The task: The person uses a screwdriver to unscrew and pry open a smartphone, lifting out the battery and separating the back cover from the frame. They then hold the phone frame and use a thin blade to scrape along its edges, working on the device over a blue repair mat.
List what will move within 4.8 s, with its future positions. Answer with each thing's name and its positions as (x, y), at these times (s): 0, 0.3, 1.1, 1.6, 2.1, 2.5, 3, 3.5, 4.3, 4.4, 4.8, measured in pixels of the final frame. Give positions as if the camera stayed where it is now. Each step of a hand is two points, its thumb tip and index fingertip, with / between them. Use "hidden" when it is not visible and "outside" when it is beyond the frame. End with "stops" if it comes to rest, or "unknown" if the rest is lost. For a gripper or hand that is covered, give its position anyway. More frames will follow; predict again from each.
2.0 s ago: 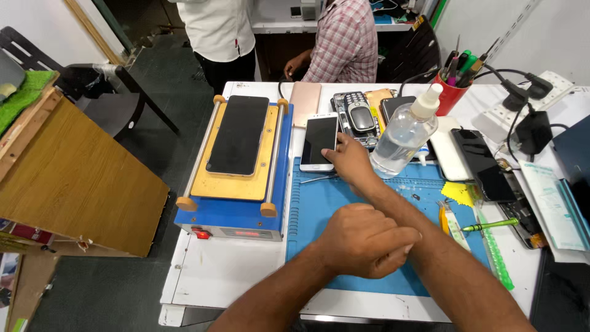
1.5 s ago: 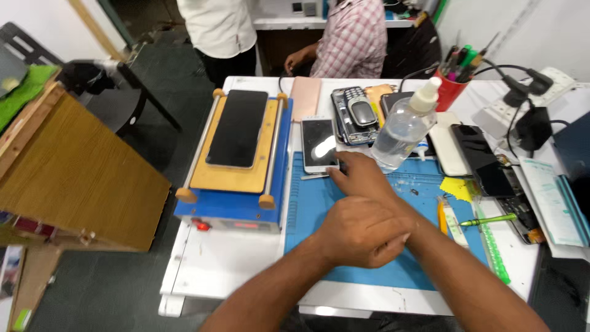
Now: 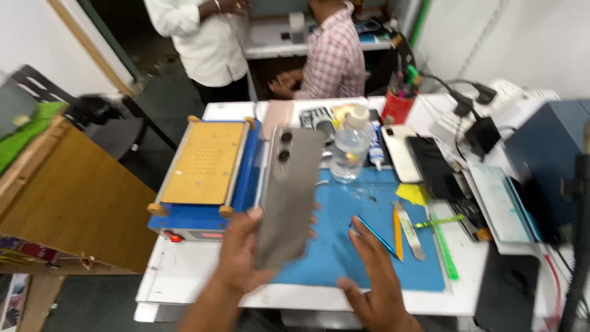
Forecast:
silver-pink smartphone: (289, 196) (315, 220) (314, 213) (323, 216) (330, 215) (328, 211) (331, 210) (341, 285) (321, 260) (323, 261) (327, 265)
metal scalpel: (437, 247) (437, 247) (437, 247) (451, 278) (463, 297) (460, 291) (498, 327) (422, 252) (417, 242) (420, 249) (424, 249)
left hand: (260, 205)/(300, 193) (299, 221)/(332, 204) (303, 197)/(338, 195) (304, 191)/(345, 189) (304, 185)/(350, 187) (318, 193)/(349, 187) (331, 209)/(347, 197) (321, 267)/(335, 228) (314, 226)/(335, 205) (317, 227)/(337, 206) (318, 236)/(335, 194)
right hand: (336, 278)/(350, 233) (299, 312)/(324, 241) (420, 304)/(433, 284) outside/(456, 324) outside (465, 297)/(468, 284) (510, 320)/(489, 317) (399, 259)/(412, 252) (398, 239)/(393, 232) (394, 250)/(392, 226) (381, 243)/(377, 236)

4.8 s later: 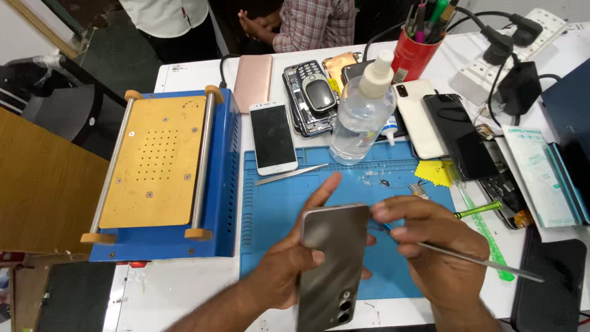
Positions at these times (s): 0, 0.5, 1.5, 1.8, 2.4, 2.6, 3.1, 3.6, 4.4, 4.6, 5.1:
silver-pink smartphone: (332, 267) (335, 292) (338, 296) (340, 297) outside outside outside outside outside outside outside
metal scalpel: (466, 257) (459, 285) (443, 294) (448, 293) outside outside outside outside outside outside outside
left hand: (321, 251)/(336, 180) (326, 255)/(367, 214) (333, 262)/(371, 225) (341, 277)/(369, 224) outside/(405, 256) outside/(407, 320) outside outside outside outside outside
right hand: (404, 247)/(397, 237) (375, 263)/(380, 246) (371, 275)/(376, 257) (371, 271)/(377, 256) outside/(398, 319) outside outside outside outside outside outside

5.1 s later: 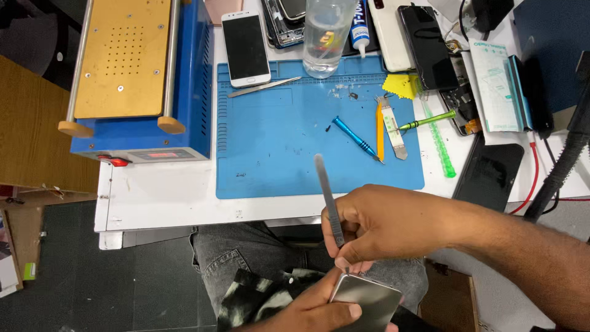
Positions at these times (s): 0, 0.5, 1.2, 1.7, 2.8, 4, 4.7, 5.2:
silver-pink smartphone: (365, 306) (345, 304) (364, 322) (364, 324) (353, 326) (346, 330) outside (336, 329)
metal scalpel: (332, 212) (394, 253) (373, 220) (347, 228) (382, 233) (398, 260) (402, 279) (373, 248)
left hand: (352, 304)/(362, 261) (332, 295)/(341, 248) (354, 315)/(365, 265) (353, 315)/(367, 275) (340, 308)/(344, 264) (334, 325)/(315, 289) outside/(314, 297) (327, 326)/(310, 286)
right hand: (341, 262)/(337, 256) (350, 272)/(359, 266) (359, 274)/(364, 267) (352, 277)/(354, 272) (355, 276)/(358, 264) (353, 289)/(366, 281) (349, 304)/(361, 304) (341, 278)/(344, 268)

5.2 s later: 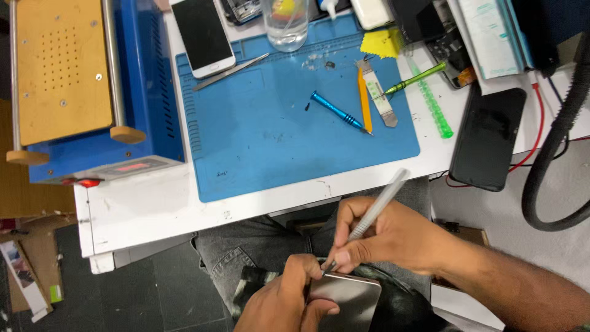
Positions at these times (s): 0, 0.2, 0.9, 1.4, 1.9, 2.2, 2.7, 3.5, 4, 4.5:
silver-pink smartphone: (346, 305) (340, 303) (323, 301) (322, 298) (324, 295) (327, 294) (339, 302) (343, 302) (350, 302) (353, 309)
metal scalpel: (368, 219) (361, 200) (295, 126) stops
flat metal pry tool with green label: (377, 93) (377, 93) (376, 87) (389, 84) (435, 88) (418, 156) (333, 225) (327, 225) (348, 227) (344, 237)
left hand: (336, 304)/(314, 266) (332, 303)/(307, 267) (313, 305)/(287, 272) (313, 303)/(286, 264) (316, 299)/(290, 264) (318, 301)/(294, 264) (329, 306)/(301, 268) (333, 301)/(304, 263) (321, 276)/(335, 271) (328, 286)/(341, 278)
right hand: (342, 255)/(344, 243) (338, 227)/(340, 227) (381, 107)/(399, 96) (406, 104)/(413, 100) (465, 113)/(457, 97) (396, 187)/(390, 177) (326, 258)/(326, 248) (324, 262)/(322, 250) (336, 260)/(333, 250) (334, 266)/(330, 257)

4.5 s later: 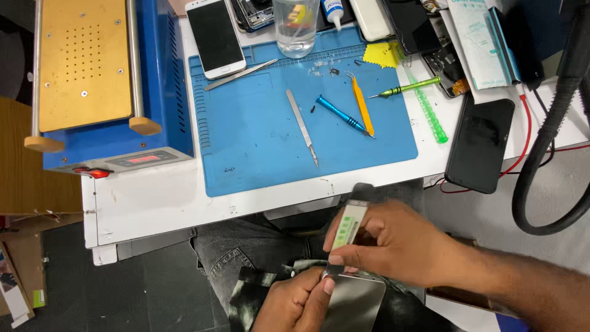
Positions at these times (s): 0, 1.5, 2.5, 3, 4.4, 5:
silver-pink smartphone: (352, 304) (357, 307) (355, 310) (344, 309) (337, 289) (337, 286)
flat metal pry tool with green label: (348, 228) (329, 232) (339, 245) (346, 240) (327, 215) (319, 214)
left hand: (328, 282)/(341, 275) (338, 290)/(345, 286) (339, 287)/(343, 294) (324, 286)/(334, 288) (331, 284)/(315, 254) (343, 287)/(324, 249)
right hand: (336, 259)/(332, 251) (332, 265)/(332, 263) (347, 270)/(353, 271) (345, 268)/(349, 267) (337, 254)/(349, 251) (327, 251)/(335, 251)

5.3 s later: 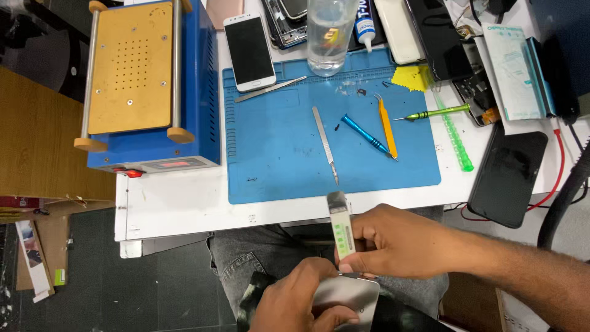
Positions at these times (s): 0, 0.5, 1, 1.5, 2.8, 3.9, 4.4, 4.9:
silver-pink smartphone: (346, 305) (347, 309) (343, 311) (343, 312) (315, 317) (312, 323) (299, 329) (297, 265)
flat metal pry tool with green label: (342, 232) (359, 237) (356, 234) (355, 237) (352, 255) (389, 306) (344, 278) (377, 254)
left hand: (357, 316)/(331, 275) (350, 317)/(341, 279) (376, 330)/(338, 273) (368, 318)/(337, 275) (343, 329)/(312, 289) outside/(293, 314) (292, 323)/(280, 311) (272, 248)/(264, 232)
right hand: (347, 269)/(349, 268) (352, 270)/(365, 275) (349, 267)/(350, 267) (348, 270)/(355, 272) (330, 277)/(333, 273) (342, 311)/(339, 303) (318, 298)/(309, 294) (338, 271)/(335, 266)

